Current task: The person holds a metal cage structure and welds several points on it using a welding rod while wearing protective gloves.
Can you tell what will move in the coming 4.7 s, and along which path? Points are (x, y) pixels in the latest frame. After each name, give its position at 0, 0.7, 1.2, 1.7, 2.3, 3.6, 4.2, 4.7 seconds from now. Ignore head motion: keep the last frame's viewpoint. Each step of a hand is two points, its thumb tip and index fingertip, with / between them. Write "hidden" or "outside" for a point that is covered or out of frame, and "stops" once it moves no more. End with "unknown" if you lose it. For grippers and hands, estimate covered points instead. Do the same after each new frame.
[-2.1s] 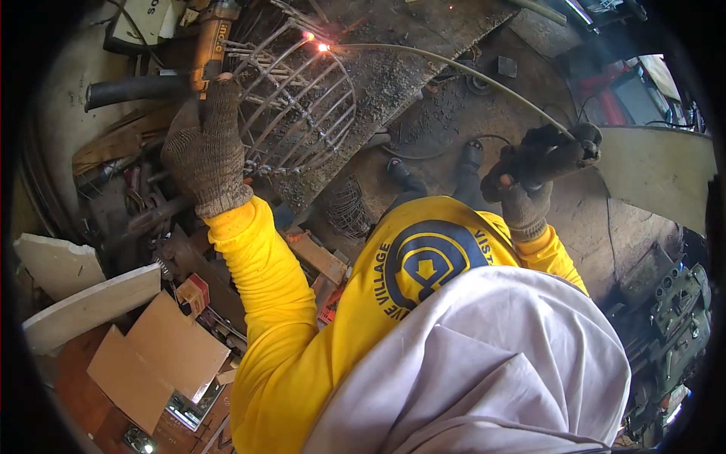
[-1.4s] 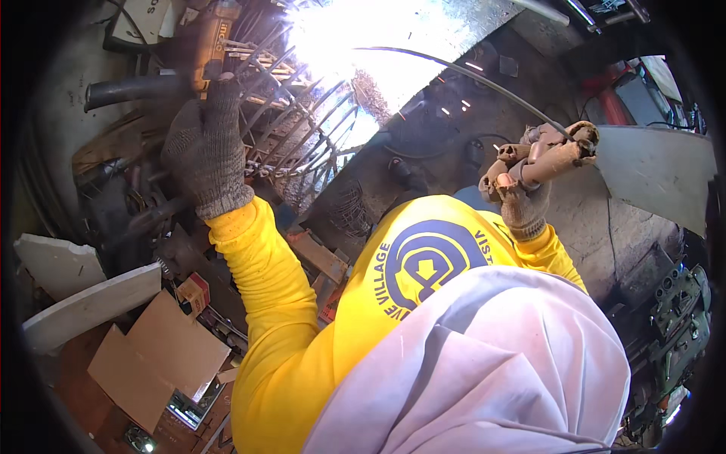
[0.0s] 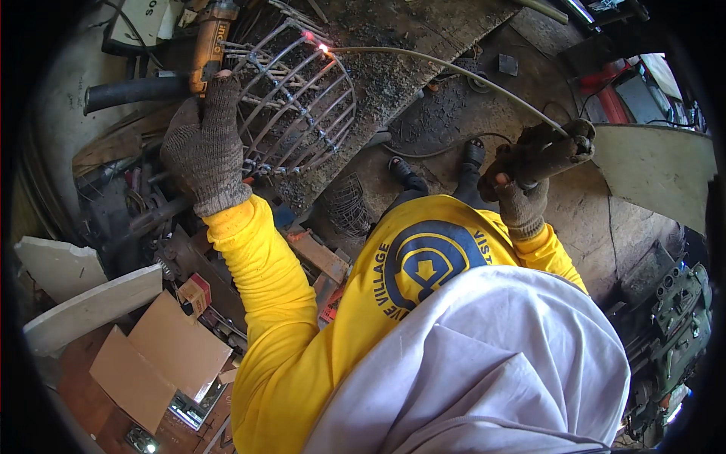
electrode holder with welding rod: (543, 154) (542, 153) (539, 152) (535, 151) (542, 153) (537, 147) (534, 131) (542, 127)
left hand: (229, 75)/(211, 98) (240, 59)/(229, 73) (240, 62)/(225, 73) (230, 85)/(215, 90) (220, 87)/(219, 76) (229, 66)/(224, 83) stops

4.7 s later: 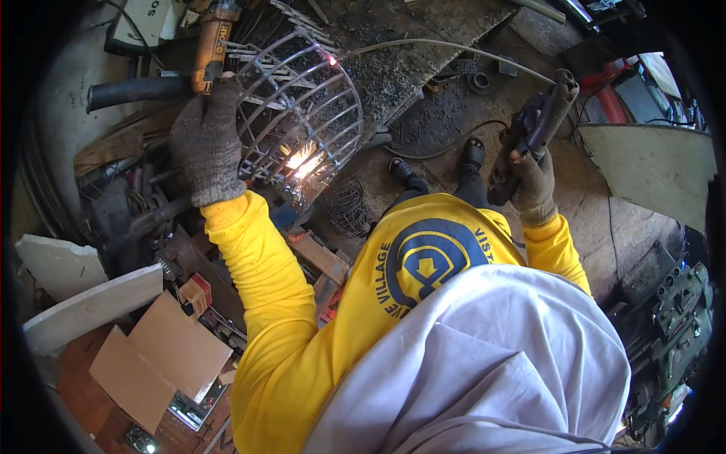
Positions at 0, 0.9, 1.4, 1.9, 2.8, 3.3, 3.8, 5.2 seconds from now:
metal wire cage: (299, 111) (285, 129) (282, 128) (283, 121) stops
electrode holder with welding rod: (538, 127) (552, 161) (555, 170) (548, 165) (544, 157) (552, 165) stops
left hand: (227, 75)/(226, 87) (203, 118)/(209, 129) (200, 119)/(208, 126) (203, 111)/(207, 115) (205, 107)/(209, 115) stops
right hand: (512, 160)/(502, 143) (514, 178)/(526, 148) (512, 190)/(528, 149) (501, 187)/(515, 154) (505, 186)/(505, 155) (504, 188)/(518, 151) (498, 186)/(508, 156) (502, 188)/(514, 156)

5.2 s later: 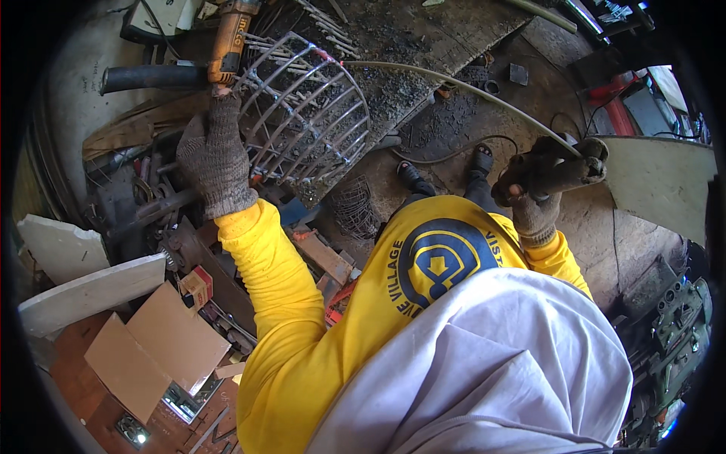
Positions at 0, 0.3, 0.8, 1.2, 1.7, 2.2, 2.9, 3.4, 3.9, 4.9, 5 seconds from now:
electrode holder with welding rod: (555, 170) (561, 175) (556, 174) (555, 171) (555, 170) (554, 169) (551, 165) (546, 186) (559, 174) (550, 166) (548, 166)
left hand: (226, 92)/(225, 103) (231, 93)/(227, 115) (236, 91)/(228, 108) (240, 90)/(226, 113) (237, 91)/(227, 109) (238, 90)/(229, 110) (237, 88)/(228, 103) (242, 83)/(227, 105) (235, 85)/(226, 100) (235, 94)/(222, 104) (229, 109)/(217, 108)

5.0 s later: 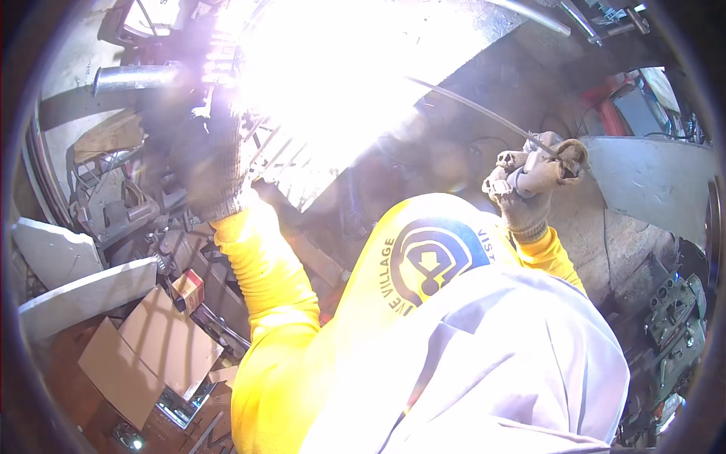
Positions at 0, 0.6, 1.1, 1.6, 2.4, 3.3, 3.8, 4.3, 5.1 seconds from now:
left hand: (222, 108)/(210, 107) (232, 89)/(200, 79) (234, 96)/(216, 109) (232, 97)/(214, 105) (228, 106)/(212, 98) (215, 108)/(206, 95) (220, 98)/(206, 91) (224, 89)/(209, 92) (230, 97)/(215, 110)

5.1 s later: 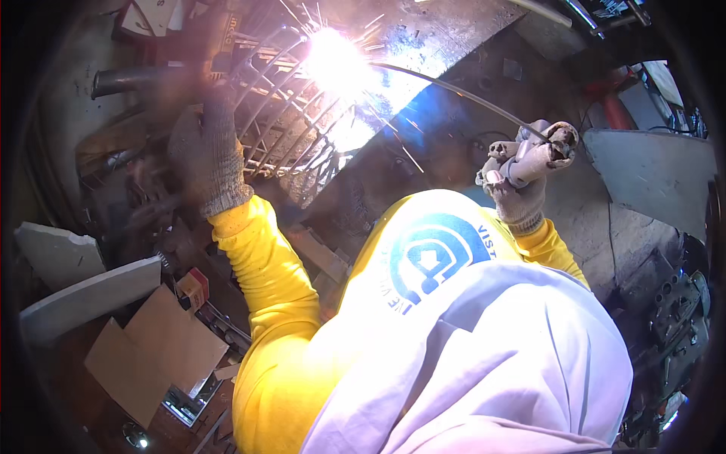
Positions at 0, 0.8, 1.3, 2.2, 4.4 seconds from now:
metal wire cage: (290, 101) (293, 99) (293, 100) (296, 100) (274, 115)
left hand: (227, 93)/(213, 106) (233, 84)/(216, 96) (226, 76)/(215, 102) (229, 98)/(213, 92) (182, 116)/(196, 120)

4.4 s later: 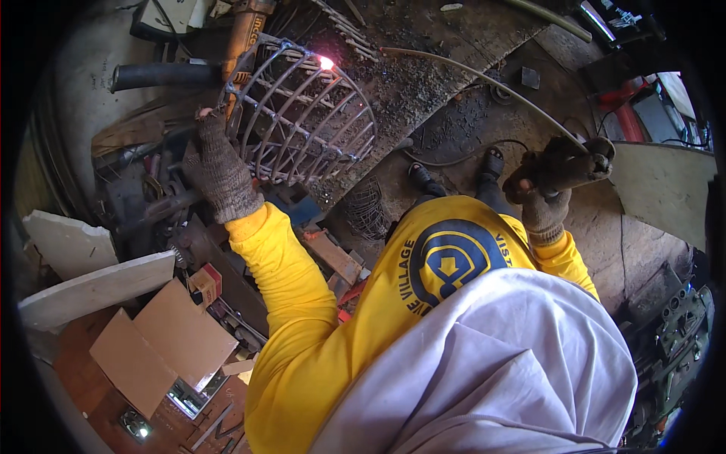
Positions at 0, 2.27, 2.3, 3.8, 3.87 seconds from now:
metal wire cage: (299, 113) (316, 102) stops
left hand: (206, 111)/(220, 115) (238, 96)/(227, 99) (240, 95)/(229, 100) (242, 105)/(233, 89) (243, 106)/(232, 91)

